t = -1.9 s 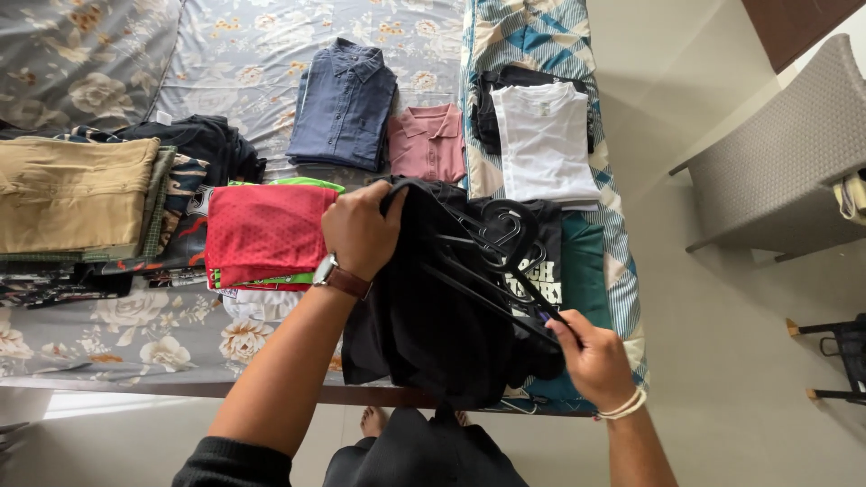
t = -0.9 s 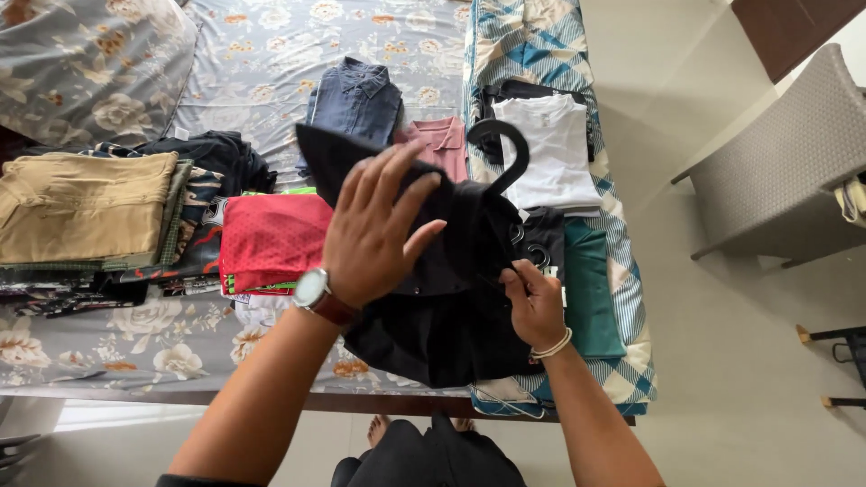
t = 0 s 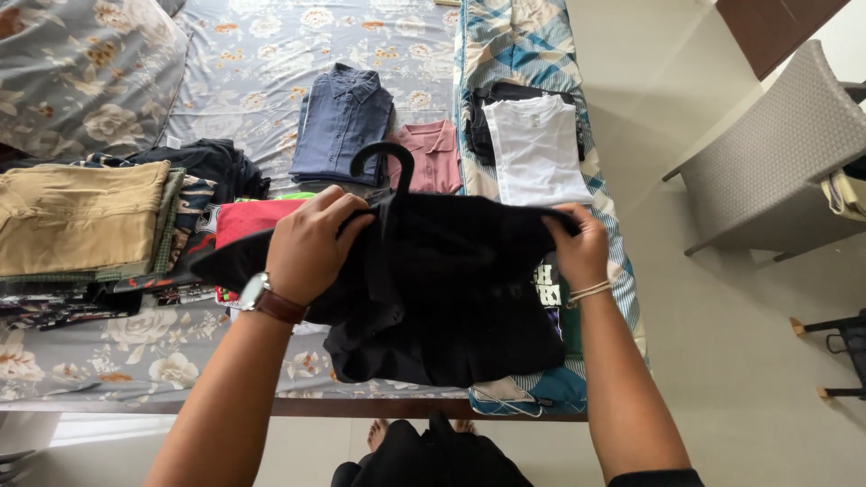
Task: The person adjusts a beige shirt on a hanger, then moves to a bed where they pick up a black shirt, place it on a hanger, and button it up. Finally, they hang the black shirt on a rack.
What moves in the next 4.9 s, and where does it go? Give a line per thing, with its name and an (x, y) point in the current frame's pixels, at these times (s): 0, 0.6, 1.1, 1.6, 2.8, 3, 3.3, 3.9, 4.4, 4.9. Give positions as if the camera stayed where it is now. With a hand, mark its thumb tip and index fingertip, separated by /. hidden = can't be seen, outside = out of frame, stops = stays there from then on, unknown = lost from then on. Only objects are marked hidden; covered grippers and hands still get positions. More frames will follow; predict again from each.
black button-up shirt: (433, 284) (424, 276) (423, 294) (427, 288) (460, 176) (460, 187) (460, 200) (460, 216) (447, 306) (427, 293)
black plastic hanger: (392, 203) (379, 166) (440, 191) (434, 186) hidden hidden hidden hidden (442, 199) (425, 209)
left hand: (372, 217)/(365, 210) (360, 179)/(347, 181) (419, 218)/(406, 214) (405, 205)/(393, 203) (181, 34)/(153, 48) unknown
right hand: (544, 218)/(549, 213) (505, 223)/(549, 175) (455, 228)/(468, 225) (487, 238)/(494, 233) (566, 287)/(587, 254) (482, 295)/(509, 279) (539, 270)/(578, 261) (572, 322)/(587, 313) (531, 346)/(546, 330) (436, 270)/(447, 265)

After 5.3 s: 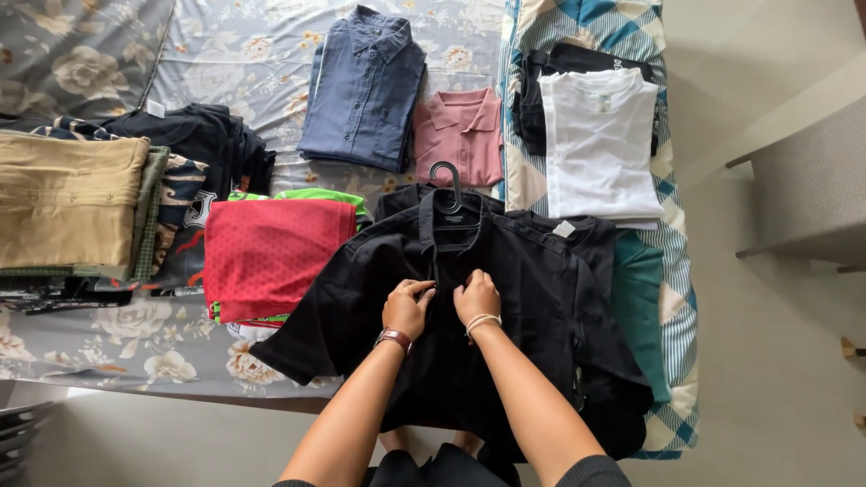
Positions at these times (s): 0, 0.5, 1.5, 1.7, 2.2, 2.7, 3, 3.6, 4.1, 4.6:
black button-up shirt: (444, 325) (454, 329) (458, 326) (457, 328) (459, 330) (449, 321) (448, 319) (450, 319) (457, 319) (461, 316)
left hand: (432, 290)/(435, 283) (447, 295)/(443, 290) (458, 290)/(455, 287) (459, 289)/(454, 288) (455, 293)/(455, 293) (430, 331)/(423, 324) (431, 327)/(423, 324) (443, 339)/(437, 337) (457, 341)/(455, 338) (462, 336)/(460, 331)
right hand: (462, 284)/(469, 282) (471, 292)/(477, 290) (461, 293)/(461, 288) (460, 293)/(461, 288) (461, 294)/(461, 293) (451, 332)/(468, 326) (451, 330)/(463, 327) (461, 335)/(466, 331) (486, 343)/(488, 340) (469, 340)/(471, 337)

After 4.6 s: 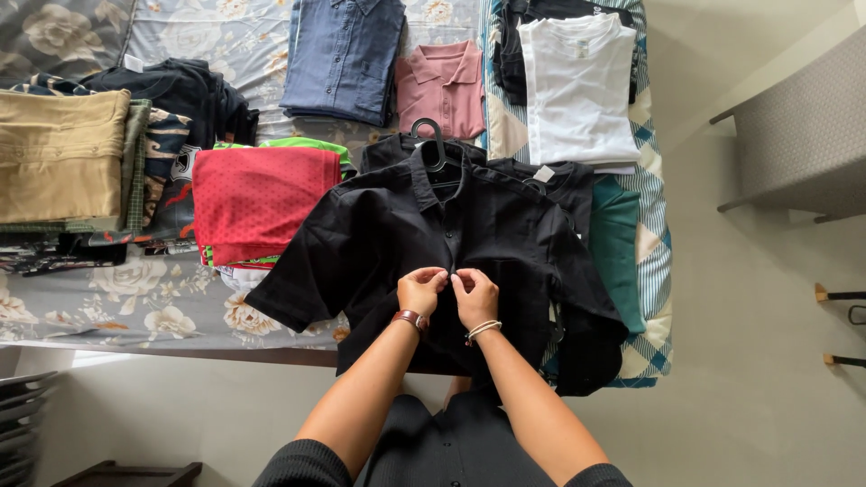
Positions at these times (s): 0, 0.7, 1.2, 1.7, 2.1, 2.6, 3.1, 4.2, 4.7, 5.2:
left hand: (446, 273)/(444, 269) (447, 274)/(444, 270) (441, 277)/(441, 270) (413, 308)/(406, 296) (409, 320)/(411, 320) (439, 321)/(430, 318) (448, 328)/(443, 324) (450, 319)/(447, 318) (454, 317)/(453, 320) (442, 322)/(445, 322)
right hand: (452, 275)/(454, 273) (449, 276)/(451, 272) (448, 275)/(449, 275) (438, 314)/(455, 308) (440, 314)/(454, 306) (482, 307)/(480, 305) (484, 328)/(484, 324) (458, 318)/(459, 317) stops

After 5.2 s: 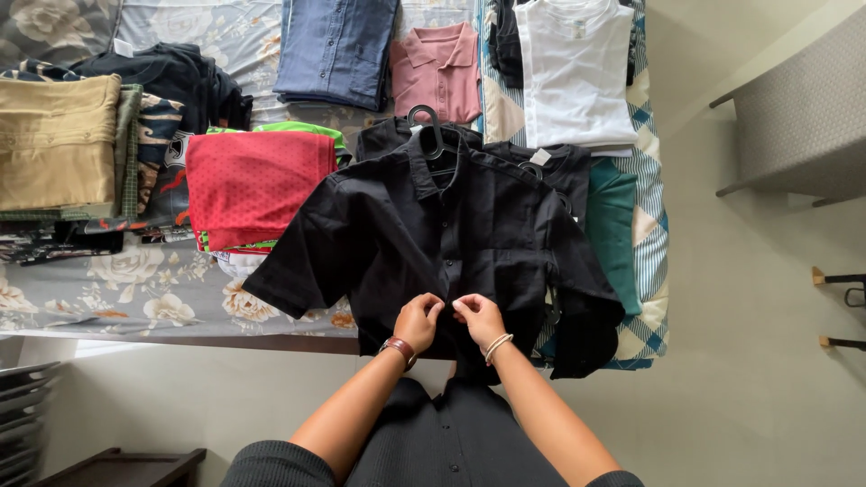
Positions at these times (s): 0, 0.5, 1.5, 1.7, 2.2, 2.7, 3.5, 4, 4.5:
black button-up shirt: (447, 243) (447, 242) (447, 252) (449, 258) (446, 262) (447, 263) (446, 259) stops
left hand: (440, 304)/(443, 305) (431, 325)/(428, 320) (429, 357)/(418, 349) (426, 357)/(419, 352) (447, 348)/(441, 346) stops
right hand: (453, 301)/(456, 301) (445, 323)/(455, 319) (485, 347)/(488, 336) (492, 351)/(493, 347) (450, 351)/(458, 344) (447, 355)/(452, 350) (448, 348)/(452, 344) stops

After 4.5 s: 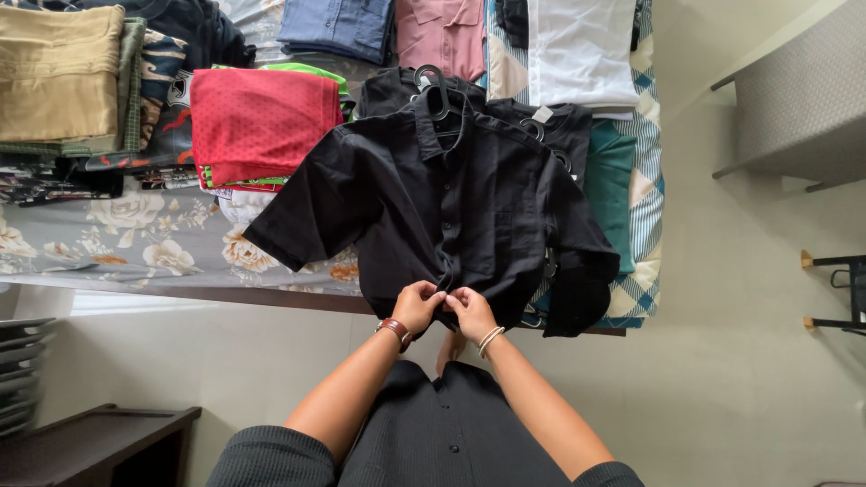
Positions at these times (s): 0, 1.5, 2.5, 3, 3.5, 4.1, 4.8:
left hand: (445, 295)/(441, 294) (414, 330)/(412, 313) (421, 321)/(418, 321) (429, 333)/(423, 329) (427, 329)/(420, 321) (431, 328)/(424, 320) (432, 319)/(432, 319)
right hand: (445, 296)/(444, 296) (464, 341)/(470, 332) (441, 327)/(456, 318) (435, 332)/(448, 325) (435, 331)/(446, 324) (436, 328)/(449, 319) (436, 323)/(449, 319)

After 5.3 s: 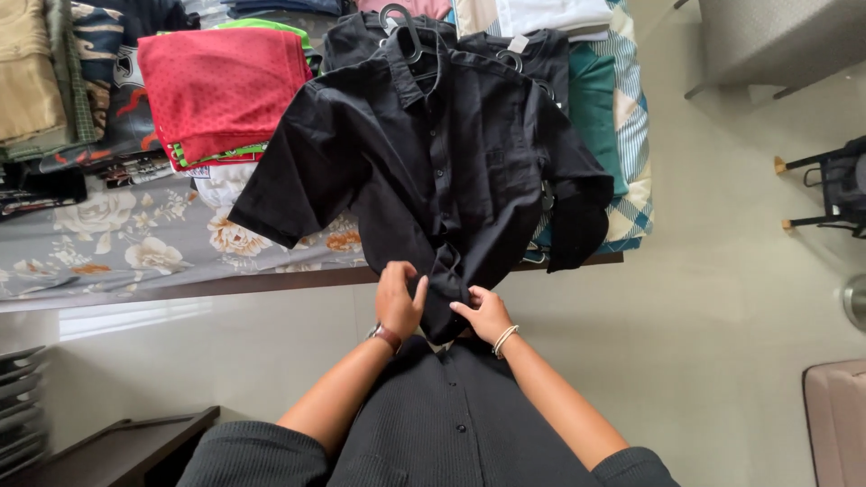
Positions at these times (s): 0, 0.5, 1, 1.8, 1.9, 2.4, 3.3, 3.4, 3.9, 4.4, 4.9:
black button-up shirt: (438, 160) (439, 175) (443, 185) (444, 195) (445, 196) (443, 195) (444, 189) (445, 189) (445, 189) (442, 188) (437, 174)
left hand: (429, 282)/(418, 277) (451, 330)/(444, 325) (469, 344)/(461, 343) (471, 349)/(468, 345) (471, 350)/(468, 347) (469, 347)/(467, 343) (466, 334)/(464, 329) (466, 335)/(464, 330) (470, 341)/(465, 337) (450, 352)/(445, 342) (390, 284)/(386, 271)
right hand: (450, 305)/(456, 299) (457, 328)/(459, 314) (484, 354)/(484, 341) (480, 355)/(482, 352) (478, 357)/(480, 353) (472, 358)/(473, 352) (470, 342)/(471, 339) (473, 338)/(473, 336) (471, 342)/(473, 339) (468, 343)/(473, 334) (481, 296)/(484, 290)

